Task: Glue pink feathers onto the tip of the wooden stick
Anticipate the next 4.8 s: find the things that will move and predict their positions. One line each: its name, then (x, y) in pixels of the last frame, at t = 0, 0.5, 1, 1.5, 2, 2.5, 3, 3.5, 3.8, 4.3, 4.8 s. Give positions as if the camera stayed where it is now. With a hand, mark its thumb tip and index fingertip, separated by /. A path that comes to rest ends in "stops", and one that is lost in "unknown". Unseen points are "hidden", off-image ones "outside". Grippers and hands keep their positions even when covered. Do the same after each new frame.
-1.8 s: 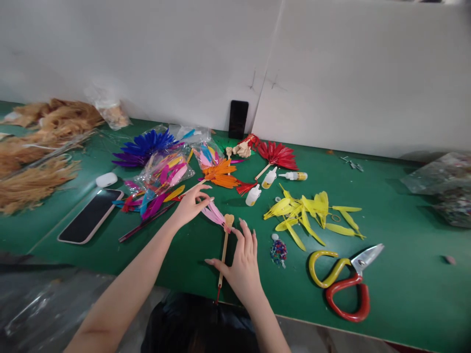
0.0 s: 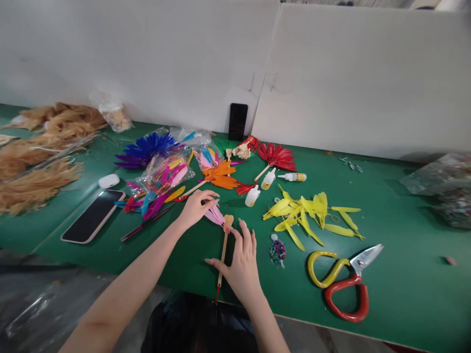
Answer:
left hand: (217, 201)/(219, 197) (217, 201)/(218, 197) (213, 200)/(213, 197) (212, 201)/(212, 198) (209, 203)/(211, 197) (210, 201)/(211, 197) (216, 203)/(216, 199) (219, 201)/(218, 198) (218, 201)/(218, 200) (202, 189)/(209, 186) (202, 236)/(234, 236)

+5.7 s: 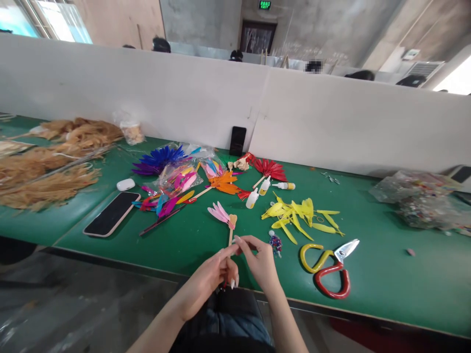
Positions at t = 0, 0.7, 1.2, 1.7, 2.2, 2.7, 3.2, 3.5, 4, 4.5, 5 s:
left hand: (222, 253)/(240, 243) (231, 283)/(237, 247) (248, 308)/(256, 262) (242, 300)/(254, 264) (249, 300)/(258, 261) (252, 293)/(261, 257) (255, 286)/(265, 256) (247, 275)/(260, 255) (237, 264)/(251, 245) (223, 261)/(240, 242) (222, 261)/(239, 244)
right hand: (239, 240)/(233, 246) (241, 249)/(231, 250) (259, 264)/(245, 261) (254, 267)/(249, 269) (262, 258)/(252, 261) (268, 259)/(257, 258) (281, 249)/(264, 252) (273, 248)/(265, 255) (265, 239)/(261, 251) (249, 236)/(249, 249) (249, 238)/(247, 249)

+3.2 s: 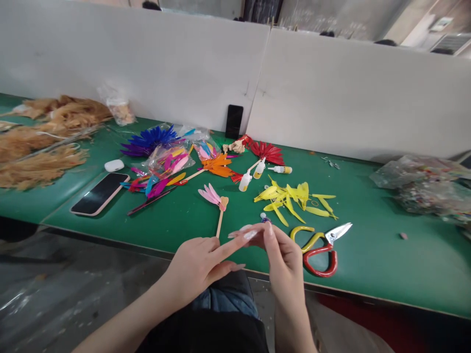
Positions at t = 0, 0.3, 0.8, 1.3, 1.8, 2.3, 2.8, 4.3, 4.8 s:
left hand: (235, 264)/(247, 235) (227, 253)/(243, 234) (218, 243)/(234, 224) (205, 240)/(223, 222) (204, 240)/(222, 223) (193, 231)/(225, 232) (184, 229)/(222, 233) (188, 225)/(220, 226) (193, 229)/(220, 228)
right hand: (262, 227)/(244, 230) (254, 226)/(246, 233) (246, 218)/(242, 230) (229, 214)/(230, 228) (230, 217)/(229, 227) (233, 221)/(231, 231) (230, 229)/(226, 239) (226, 216)/(226, 230) (237, 221)/(227, 222)

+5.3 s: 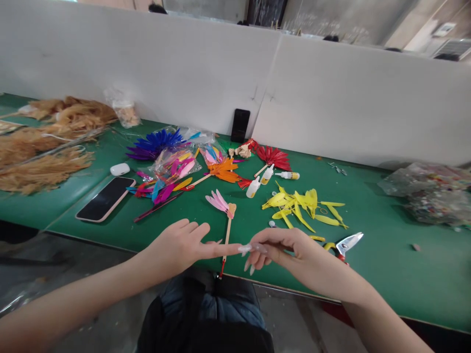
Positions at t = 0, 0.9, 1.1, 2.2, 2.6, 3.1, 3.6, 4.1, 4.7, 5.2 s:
left hand: (208, 241)/(241, 245) (224, 279)/(250, 250) (227, 332)/(243, 237) (255, 333)/(247, 231) (258, 292)/(249, 230) (258, 278)/(256, 231) (259, 327)/(235, 226) (256, 352)/(247, 237) (252, 287)/(239, 229) (154, 182)/(132, 159)
right hand: (256, 245)/(247, 256) (249, 252)/(246, 269) (260, 242)/(249, 247) (270, 243)/(256, 232) (263, 235)/(253, 226) (262, 233)/(253, 225) (263, 232)/(253, 221) (261, 238)/(253, 226) (253, 229)/(245, 222) (265, 235)/(266, 232)

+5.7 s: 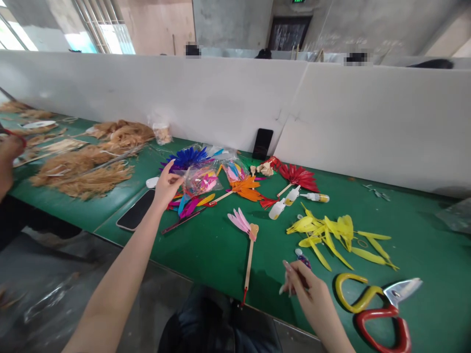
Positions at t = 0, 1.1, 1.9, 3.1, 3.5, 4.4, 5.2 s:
clear plastic bag of colored feathers: (200, 181) (260, 242) (270, 250) (208, 187) stops
pink feather: hidden hidden (273, 270) (223, 222) (265, 261) (249, 212) (251, 213)
left hand: (187, 179)/(174, 162) (218, 236)/(229, 230) (248, 270)/(246, 266) (190, 230)/(194, 247) (256, 261)/(257, 262) (255, 204)/(248, 208) (256, 208)/(251, 210)
right hand: (286, 268)/(288, 284) (296, 258)/(292, 258) (293, 265)/(293, 255) (224, 231)/(226, 208) (260, 264)/(256, 290) (245, 253)/(268, 229) (246, 253)/(261, 228)

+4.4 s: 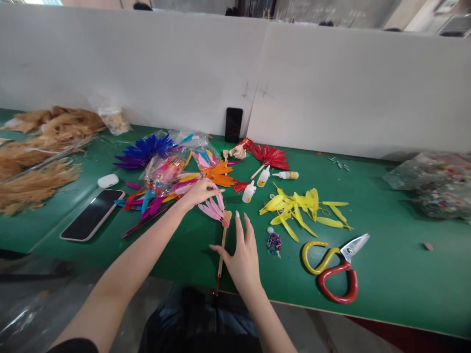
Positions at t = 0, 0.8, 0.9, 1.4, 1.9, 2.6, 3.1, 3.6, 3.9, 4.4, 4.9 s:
left hand: (224, 191)/(218, 197) (227, 195)/(222, 198) (226, 195)/(221, 198) (227, 196)/(220, 200) (225, 199)/(219, 200) (224, 197)/(219, 199) (215, 188)/(211, 191) (219, 193)/(215, 195) (221, 196)/(217, 198) stops
right hand: (215, 243)/(237, 215) (217, 243)/(230, 215) (216, 243)/(228, 216) (215, 244)/(227, 218) unknown

